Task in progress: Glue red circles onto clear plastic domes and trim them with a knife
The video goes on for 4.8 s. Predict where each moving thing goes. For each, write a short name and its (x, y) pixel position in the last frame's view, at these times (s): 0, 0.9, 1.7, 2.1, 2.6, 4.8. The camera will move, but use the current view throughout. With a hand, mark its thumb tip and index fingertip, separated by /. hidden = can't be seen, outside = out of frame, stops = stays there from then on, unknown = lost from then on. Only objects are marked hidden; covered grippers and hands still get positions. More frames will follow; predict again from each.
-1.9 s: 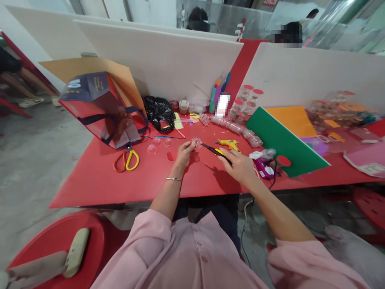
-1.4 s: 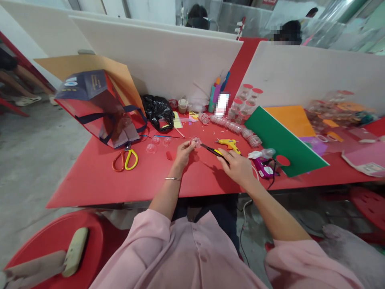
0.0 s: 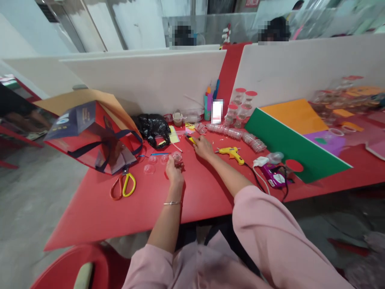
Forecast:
yellow utility knife: (191, 140) (199, 142) stops
clear plastic dome with red circle: (177, 159) (194, 162) (233, 186) (260, 186) (259, 183) (204, 172)
left hand: (170, 154)/(176, 157) (191, 159)/(194, 160) (199, 171)/(183, 158) (207, 170)/(193, 157) (199, 165)/(187, 156) (280, 239)/(293, 238)
right hand: (196, 144)/(194, 138) (193, 165)/(192, 152) (231, 191)/(235, 177) (256, 193)/(264, 176) (257, 187)/(265, 171) (285, 243)/(302, 227)

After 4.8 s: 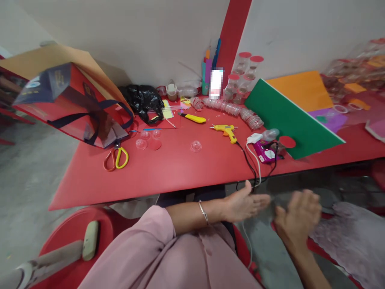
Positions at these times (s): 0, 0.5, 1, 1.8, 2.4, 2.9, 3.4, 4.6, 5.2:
clear plastic dome with red circle: (196, 146) (196, 146) (196, 146) (185, 139) (180, 139) (179, 141) (176, 141) (182, 141) (180, 142)
left hand: (260, 203)/(271, 203) (207, 189)/(199, 167) (209, 167)/(222, 178) (186, 145)/(184, 131) (184, 142)/(179, 132) (178, 146)/(174, 127) (172, 143)/(174, 132) (177, 137)/(179, 137) (177, 141)/(177, 143)
right hand: (263, 206)/(281, 193) (250, 182)/(260, 166) (226, 179)/(236, 156) (182, 137)/(183, 123) (179, 141)/(179, 126) (180, 141)/(177, 135) (177, 143)/(175, 137) unknown

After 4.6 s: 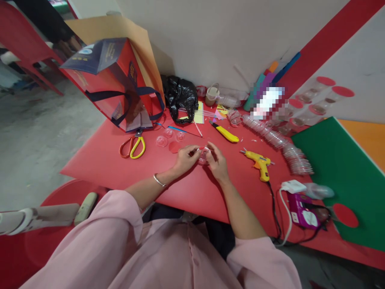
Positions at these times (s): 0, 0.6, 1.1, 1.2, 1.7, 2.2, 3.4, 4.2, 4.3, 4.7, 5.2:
left hand: (201, 151)/(202, 150) (198, 153)/(198, 155) (204, 156)/(199, 164) (206, 156)/(200, 164) (207, 153)/(202, 162) (209, 156)/(204, 162) (205, 157)/(201, 158) (201, 146)/(199, 149) (201, 144)/(199, 153) (203, 152)/(197, 154) (204, 153)/(198, 154)

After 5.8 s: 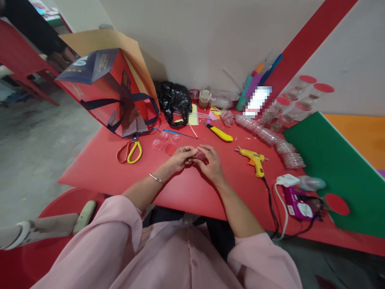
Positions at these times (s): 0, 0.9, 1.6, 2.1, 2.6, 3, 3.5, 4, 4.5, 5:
left hand: (198, 150)/(195, 155) (198, 150)/(192, 156) (199, 151)/(192, 158) (200, 150)/(190, 158) (198, 147)/(191, 158) (198, 149)/(188, 159) (198, 150)/(191, 158) (197, 149)/(187, 158) (199, 151)/(192, 159) (194, 150)/(196, 160)
right hand: (195, 159)/(197, 147) (191, 162)/(195, 150) (190, 163)/(195, 150) (189, 163)/(191, 151) (190, 163)/(194, 148) (190, 164)/(192, 151) (192, 163)/(194, 149) (194, 159)/(192, 154) (193, 161)/(194, 150) (195, 159)/(197, 147)

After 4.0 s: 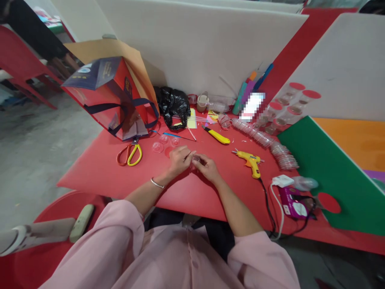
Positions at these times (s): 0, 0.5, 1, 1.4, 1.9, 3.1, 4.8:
left hand: (196, 151)/(186, 160) (198, 153)/(191, 161) (193, 151)/(195, 161) (200, 159)/(194, 167) (193, 148)/(191, 163) (199, 154)/(194, 165) (199, 155)/(195, 164)
right hand: (193, 161)/(191, 156) (192, 163)/(193, 152) (194, 161)/(195, 149) (195, 163)/(193, 153) (197, 158)/(192, 153) (198, 156)/(192, 156) (200, 154)/(191, 158)

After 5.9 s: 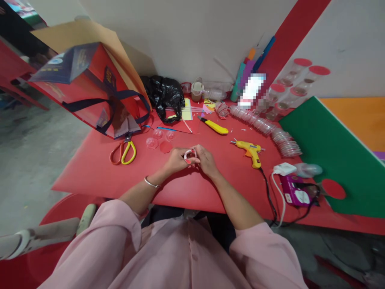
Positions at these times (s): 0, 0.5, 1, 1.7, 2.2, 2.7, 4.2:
left hand: (200, 158)/(193, 161) (198, 157)/(191, 162) (195, 151)/(192, 160) (194, 147)/(187, 157) (195, 151)/(189, 159) (197, 152)/(190, 161) (192, 145)/(188, 155)

